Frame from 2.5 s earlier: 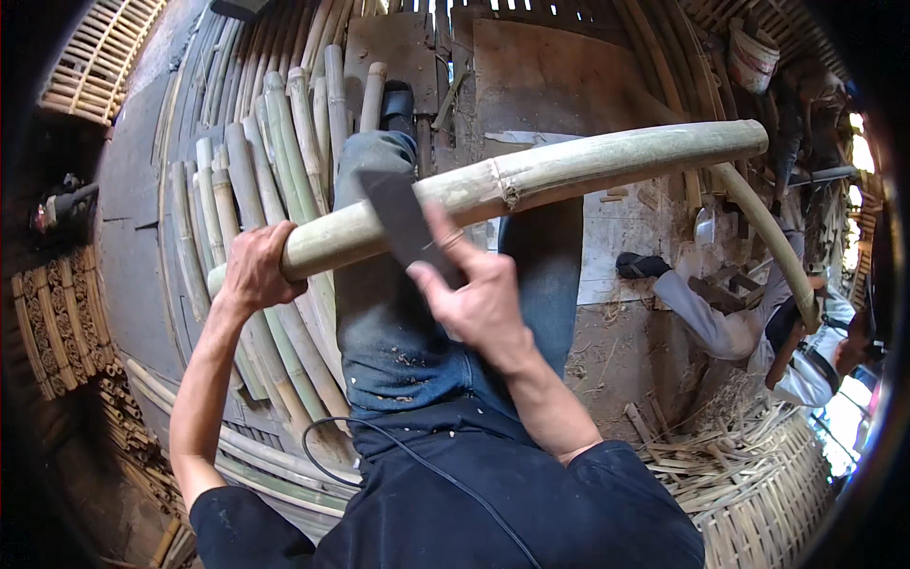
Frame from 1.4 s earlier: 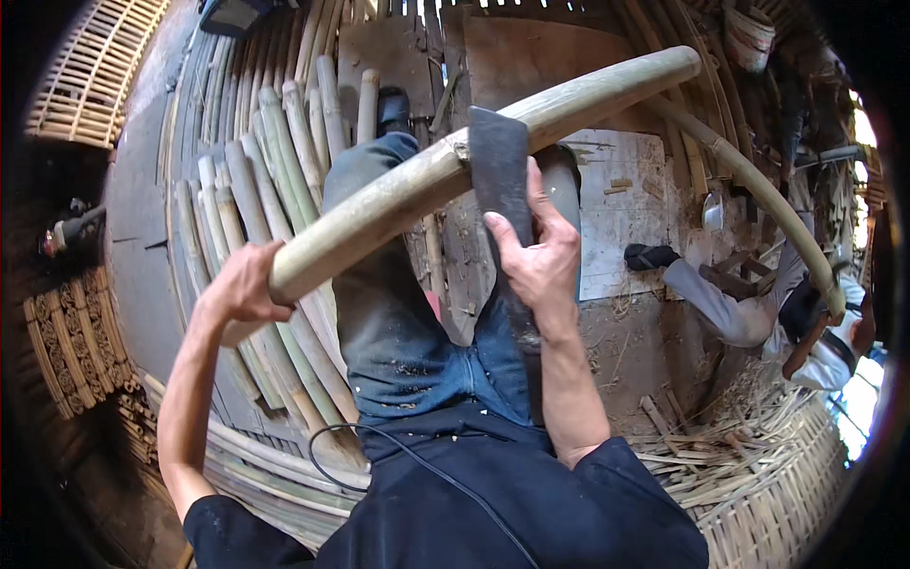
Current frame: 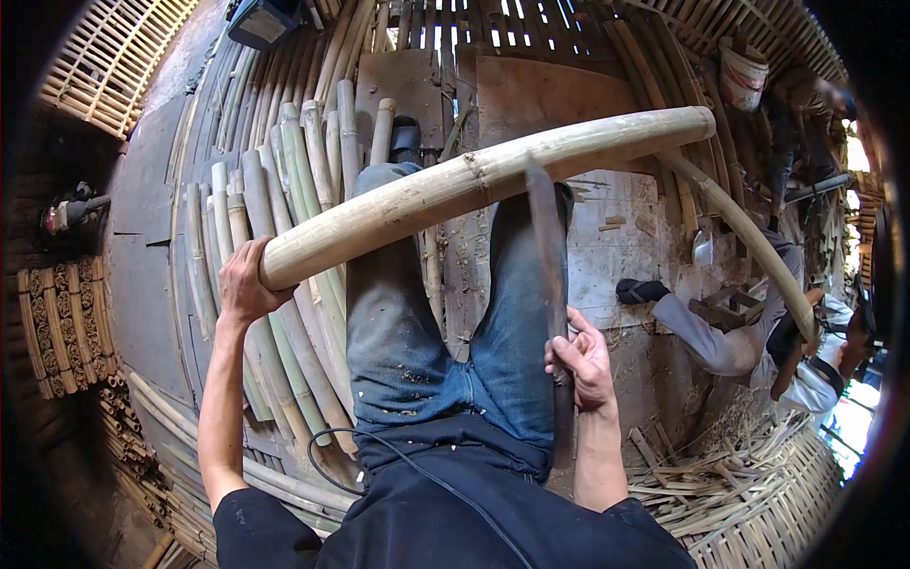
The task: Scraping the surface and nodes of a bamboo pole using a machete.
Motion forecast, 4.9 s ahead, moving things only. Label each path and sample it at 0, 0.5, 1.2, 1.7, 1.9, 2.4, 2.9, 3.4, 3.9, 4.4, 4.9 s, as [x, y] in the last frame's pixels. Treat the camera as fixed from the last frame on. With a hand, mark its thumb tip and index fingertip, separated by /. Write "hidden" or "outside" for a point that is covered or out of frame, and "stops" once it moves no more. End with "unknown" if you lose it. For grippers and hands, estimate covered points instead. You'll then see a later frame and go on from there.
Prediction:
thick green bamboo pole: [469, 181] [461, 178] [470, 184] [458, 186] [471, 194] [456, 207] [461, 216] [486, 207] [472, 205] [467, 215] [436, 230]
machete: [550, 270] [585, 252] [645, 205] [509, 203] [644, 186] [475, 202] [494, 202] [448, 226] [610, 219] [511, 226] [467, 223]
left hand: [290, 282]/[271, 240] [274, 284]/[252, 249] [267, 282]/[244, 266] [257, 295]/[239, 284] [261, 290]/[243, 280] [268, 291]/[248, 281] [259, 288]/[236, 280] [261, 285]/[240, 279] [264, 297]/[241, 274] [266, 292]/[245, 266] [266, 289]/[246, 269]
right hand: [546, 347]/[551, 304] [566, 306]/[595, 244] [642, 237]/[656, 210] [517, 260]/[536, 214] [631, 213]/[650, 190] [496, 263]/[509, 210] [513, 275]/[534, 218] [482, 292]/[497, 240] [595, 275]/[624, 237] [498, 248]/[522, 232] [462, 264]/[497, 201]

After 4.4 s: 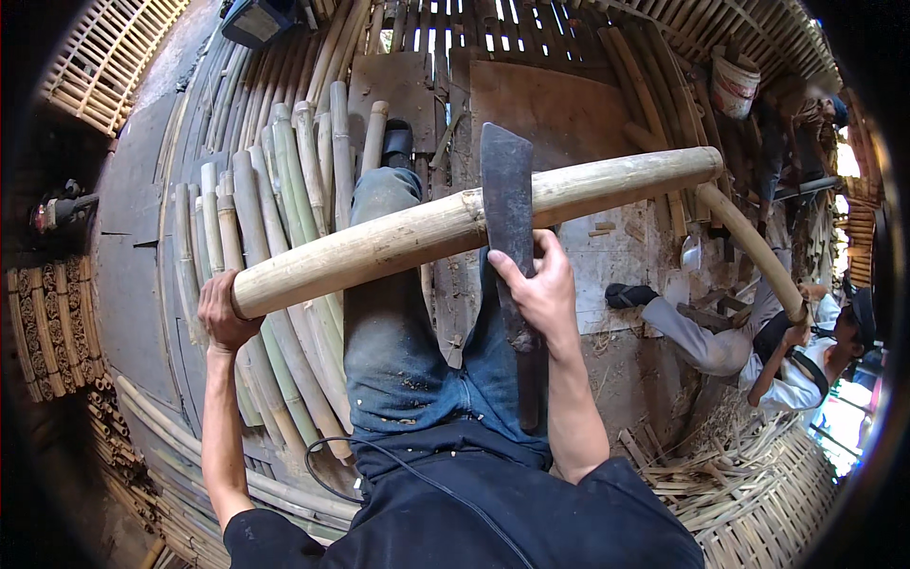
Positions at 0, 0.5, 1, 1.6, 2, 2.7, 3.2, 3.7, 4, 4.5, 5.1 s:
thick green bamboo pole: [464, 222] [432, 237] [458, 232] [475, 230] [485, 229] [466, 241] [487, 215] [479, 221] [467, 222] [471, 214] [479, 210]
machete: [510, 235] [467, 232] [496, 224] [423, 255] [433, 243] [502, 221] [460, 238] [429, 249] [508, 214] [512, 213] [417, 253]
left hand: [260, 297]/[238, 271] [260, 294]/[240, 274] [254, 298]/[238, 281] [259, 299]/[241, 284] [255, 299]/[242, 287] [262, 301]/[245, 294] [270, 294]/[249, 271] [269, 290]/[254, 259] [266, 286]/[256, 251] [258, 288]/[258, 246] [255, 288]/[260, 239]
right hand: [498, 257]/[521, 241] [462, 273]/[498, 210] [491, 250]/[534, 193] [436, 294]/[460, 228] [443, 280]/[469, 213] [488, 258]/[521, 196] [461, 283]/[484, 221] [438, 296]/[457, 237] [496, 250]/[534, 196] [501, 246]/[538, 194] [437, 293]/[457, 232]

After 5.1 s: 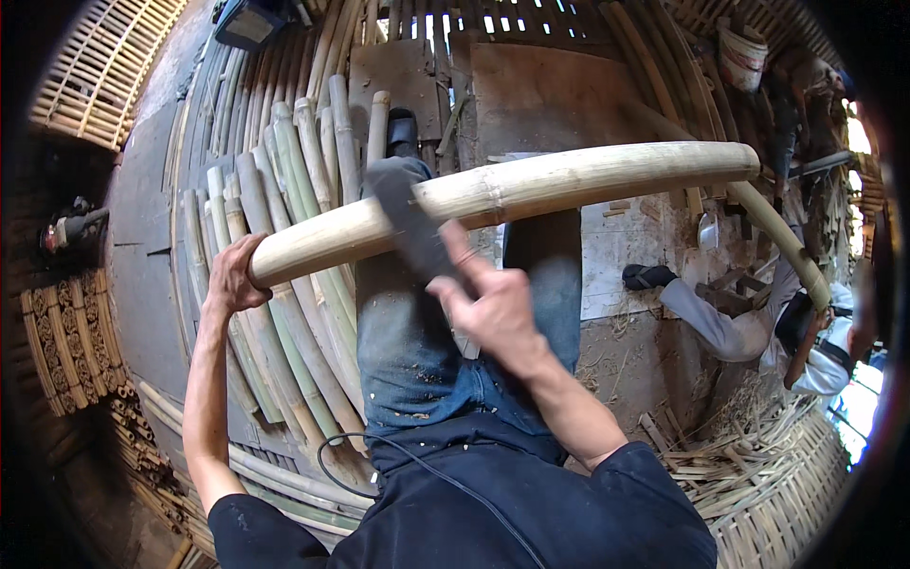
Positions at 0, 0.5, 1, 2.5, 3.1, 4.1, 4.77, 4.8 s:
thick green bamboo pole: [486, 195] [483, 183] [498, 175] [488, 179] [488, 178] [481, 182] [489, 188] [488, 186]
machete: [421, 245] [454, 227] [475, 214] [595, 190] [528, 193] [575, 218] [562, 202] [577, 202]
left hand: [264, 288]/[266, 240] [260, 294]/[261, 242] [258, 290]/[264, 240] [250, 246]/[264, 209] [251, 245]/[268, 211] [240, 238]/[255, 203] [252, 249]/[264, 212] [250, 249]/[263, 213]
right hand: [444, 284]/[461, 220] [462, 267]/[486, 203] [476, 254]/[507, 195] [566, 218]/[606, 186] [515, 233]/[551, 187] [559, 247]/[596, 205] [546, 232]/[589, 185] [555, 230]/[597, 187]

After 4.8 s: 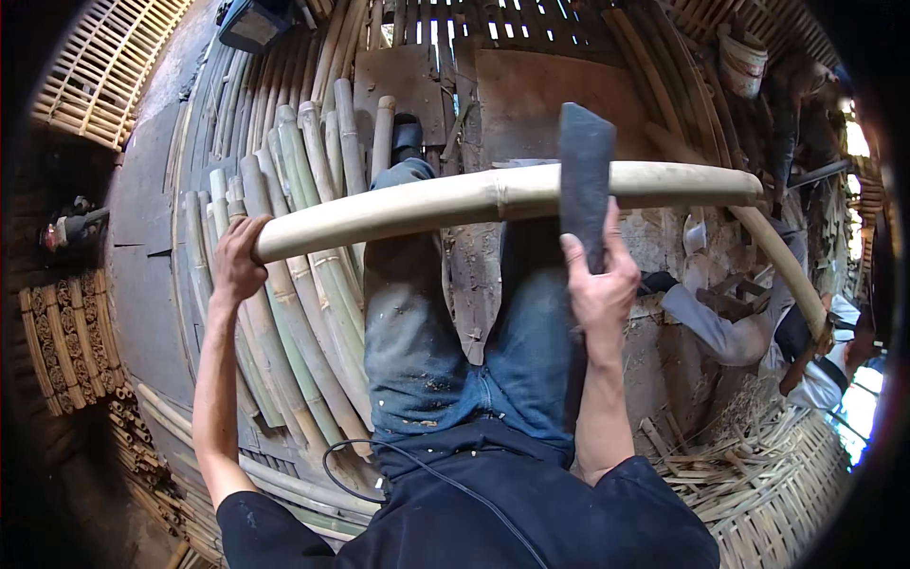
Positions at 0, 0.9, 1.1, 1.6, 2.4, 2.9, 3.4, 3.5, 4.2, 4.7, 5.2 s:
thick green bamboo pole: [495, 193] [469, 163] [474, 154] [466, 144] [488, 206] [491, 202] [499, 196] [472, 203] [489, 192] [496, 187] [486, 175]
machete: [584, 211] [568, 242] [561, 250] [548, 257] [535, 224] [532, 213] [541, 212] [514, 218] [570, 207] [545, 206] [444, 240]
left hand: [256, 255]/[269, 220] [257, 263]/[278, 236] [252, 230]/[268, 203] [300, 254]/[278, 220] [299, 252]/[267, 231] [299, 250]/[267, 230] [293, 247]/[271, 219] [286, 254]/[266, 223] [287, 256]/[272, 222] [291, 253]/[282, 216] [296, 257]/[286, 219]
right hand: [563, 239]/[605, 195] [557, 277]/[595, 233] [549, 283]/[586, 239] [538, 292]/[571, 246] [534, 256]/[577, 209] [530, 249]/[569, 200] [544, 242]/[582, 195] [514, 254]/[547, 199] [556, 239]/[593, 197] [535, 245]/[567, 199] [456, 282]/[471, 228]

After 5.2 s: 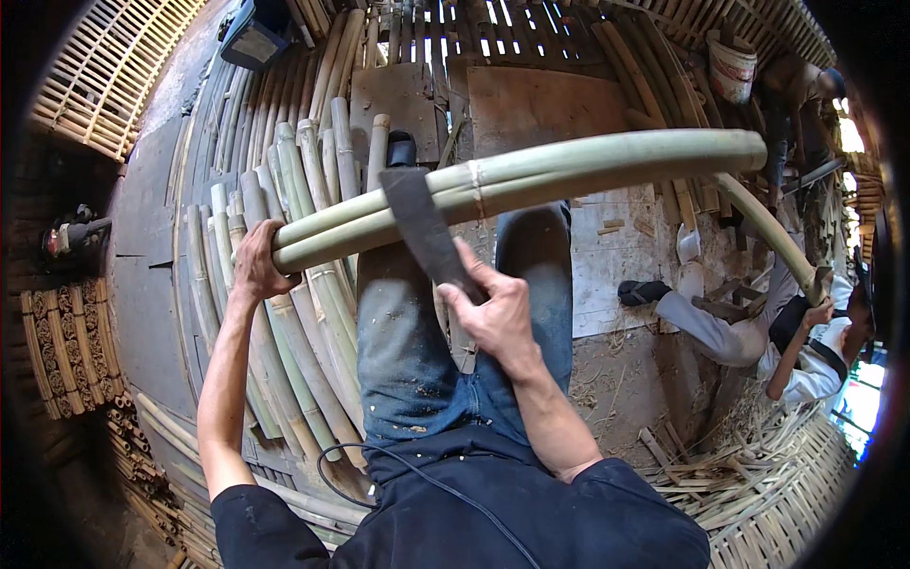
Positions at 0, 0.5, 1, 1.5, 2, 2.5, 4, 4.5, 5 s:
thick green bamboo pole: [475, 188] [394, 163] [353, 210] [331, 202] [363, 278] [380, 255] [395, 281] stops
machete: [432, 249] [513, 232] [546, 227] [571, 236] [572, 250] [538, 249] [565, 240] [545, 243] [499, 259]
left hand: [293, 266]/[284, 229] [277, 337]/[256, 308] [257, 385]/[237, 357] [288, 348]/[273, 268] [256, 392]/[260, 325] [337, 323]/[332, 249] [367, 330]/[381, 254] [369, 332]/[377, 259] [375, 332]/[379, 258]
right hand: [444, 289]/[457, 237] [505, 260]/[532, 222] [536, 249]/[558, 223] [557, 258]/[575, 235] [560, 279]/[589, 245] [534, 284]/[562, 242] [544, 265]/[579, 221] [541, 266]/[573, 219] [508, 287]/[536, 229]

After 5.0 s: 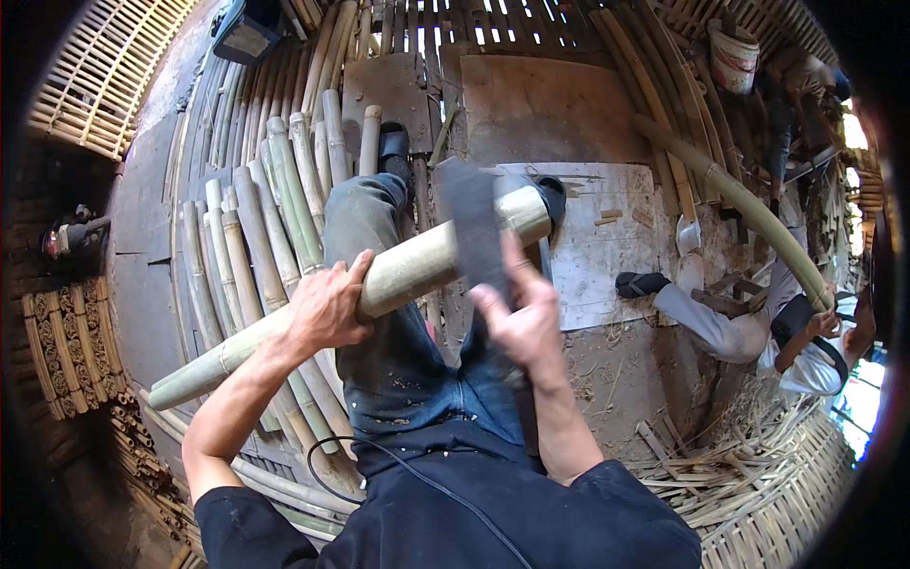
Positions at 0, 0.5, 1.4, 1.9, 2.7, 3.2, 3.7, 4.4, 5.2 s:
thick green bamboo pole: [384, 280] [390, 288] [395, 288] [396, 289] [394, 289] [340, 281] [321, 270] [332, 272] [246, 284]
machete: [482, 253] [563, 231] [500, 255] [543, 234] [540, 241] [511, 214] [481, 195] [435, 204] [516, 207]
left hand: [361, 327]/[365, 254] [366, 331]/[367, 260] [373, 326]/[374, 260] [376, 318]/[377, 261] [371, 325]/[375, 261] [301, 338]/[287, 287] [288, 322]/[272, 275] [298, 325]/[286, 279] [264, 312]/[226, 299]
right hand: [491, 282]/[521, 222] [544, 259]/[579, 208] [505, 290]/[532, 229] [543, 255]/[580, 204] [531, 263]/[567, 208] [501, 244]/[539, 196] [467, 216]/[499, 165] [429, 246]/[454, 174] [498, 219]/[532, 169]

